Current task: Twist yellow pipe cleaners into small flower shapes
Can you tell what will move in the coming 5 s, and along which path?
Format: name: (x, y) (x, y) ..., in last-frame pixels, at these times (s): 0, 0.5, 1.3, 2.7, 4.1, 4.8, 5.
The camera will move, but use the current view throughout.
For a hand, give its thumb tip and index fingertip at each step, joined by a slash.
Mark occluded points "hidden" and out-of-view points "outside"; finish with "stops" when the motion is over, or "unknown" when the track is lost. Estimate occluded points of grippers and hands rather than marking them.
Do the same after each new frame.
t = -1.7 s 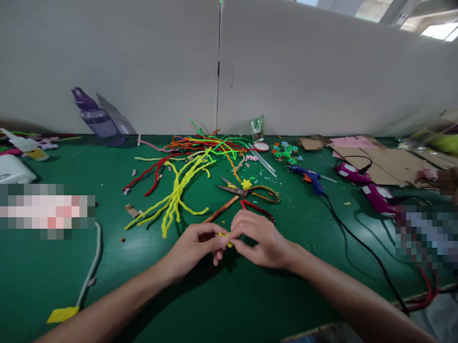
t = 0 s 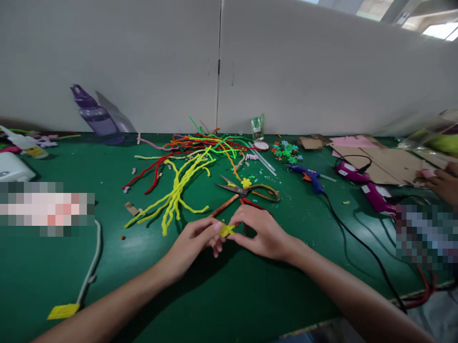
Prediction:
small yellow pipe cleaner flower: (226, 231) (224, 232) (222, 227) (226, 241) (225, 228) (225, 233) (225, 236)
left hand: (227, 226)/(227, 236) (231, 234)/(227, 240) (227, 231)/(225, 237) (229, 232)/(229, 237) (227, 227)/(226, 234) (234, 241)/(226, 247) (232, 244)/(226, 253)
right hand: (230, 238)/(230, 230) (229, 242)/(232, 234) (229, 232)/(231, 236) (234, 236)/(230, 240) (231, 239)/(233, 231) (234, 238)/(232, 240) (234, 242)/(232, 244)

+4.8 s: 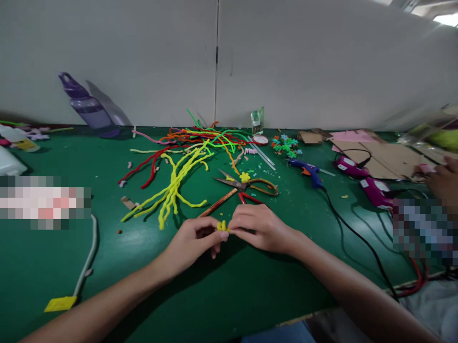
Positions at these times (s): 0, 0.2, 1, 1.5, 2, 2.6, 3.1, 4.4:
left hand: (231, 234)/(224, 241) (230, 238)/(223, 246) (232, 237)/(228, 237) (226, 225)/(225, 236) (229, 229)/(224, 241) (230, 228)/(225, 233) (230, 232)/(222, 240) (227, 225)/(228, 236)

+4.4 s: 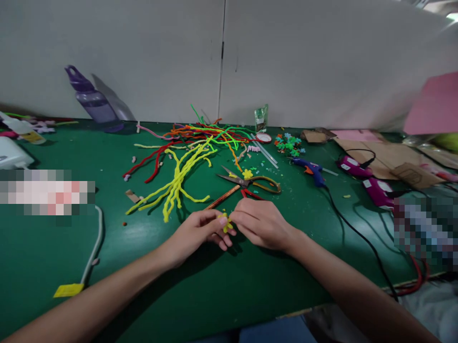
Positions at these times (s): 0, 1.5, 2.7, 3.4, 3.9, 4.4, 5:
left hand: (230, 219)/(230, 230) (224, 227)/(224, 215) (227, 228)/(226, 217) (229, 226)/(227, 221) (225, 225)/(228, 221) (222, 226)/(228, 222) (223, 229)/(225, 220)

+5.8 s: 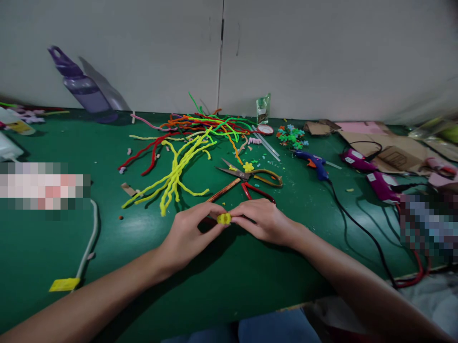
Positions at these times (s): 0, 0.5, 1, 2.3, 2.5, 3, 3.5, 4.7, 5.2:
small yellow pipe cleaner flower: (225, 219) (225, 216) (225, 218) (223, 219) (224, 215) (223, 210) (223, 211) (220, 205) (220, 208)
left hand: (225, 222)/(226, 215) (224, 218)/(225, 216) (225, 220)/(226, 218) (224, 223)/(225, 223) (227, 218)/(223, 220) (229, 214)/(225, 219) (230, 216)/(222, 220) (225, 208)/(218, 215) (229, 213)/(222, 219)
right hand: (232, 222)/(227, 220) (232, 223)/(225, 214) (231, 220)/(228, 218) (229, 219)/(229, 220) (230, 210)/(231, 215) (227, 215)/(233, 223) (228, 215)/(235, 224) (229, 217)/(226, 217) (233, 216)/(228, 217)

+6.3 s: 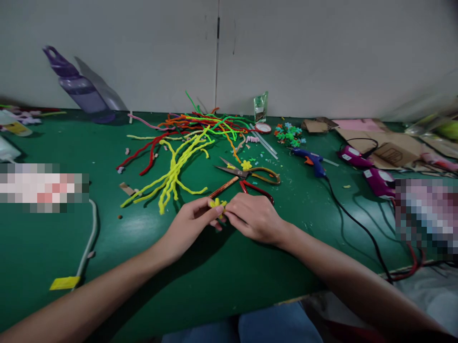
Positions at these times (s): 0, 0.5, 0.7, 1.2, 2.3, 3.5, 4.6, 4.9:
small yellow pipe cleaner flower: (218, 206) (217, 205) (216, 205) (217, 207) (222, 211) (217, 211) (220, 217) (223, 214)
left hand: (225, 209)/(222, 216) (225, 209)/(216, 216) (224, 209)/(216, 216) (223, 210)/(214, 219) (227, 213)/(223, 225) (220, 213)/(215, 223) (229, 220)/(224, 235) (230, 219)/(226, 233)
right hand: (228, 214)/(227, 216) (225, 210)/(227, 218) (224, 210)/(227, 218) (224, 211)/(230, 220) (232, 213)/(227, 209) (223, 214)/(230, 222) (231, 223)/(231, 225) (234, 217)/(229, 221)

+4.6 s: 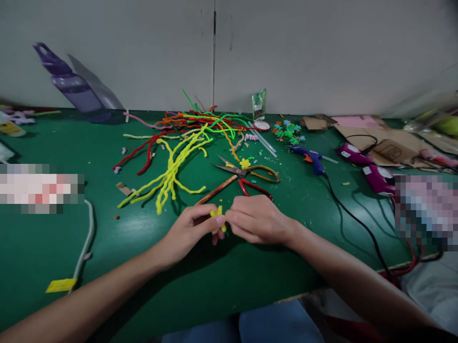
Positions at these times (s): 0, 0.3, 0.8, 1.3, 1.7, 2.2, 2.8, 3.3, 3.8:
left hand: (227, 219)/(222, 235) (228, 218)/(225, 232) (226, 217)/(219, 226) (226, 216)/(221, 226) (215, 205)/(218, 224) (223, 212)/(219, 224) (226, 215)/(218, 223) stops
right hand: (229, 222)/(229, 224) (232, 216)/(228, 220) (223, 209)/(232, 224) (226, 206)/(232, 222) (228, 213)/(228, 217) (224, 223)/(227, 217) (230, 215)/(229, 216) stops

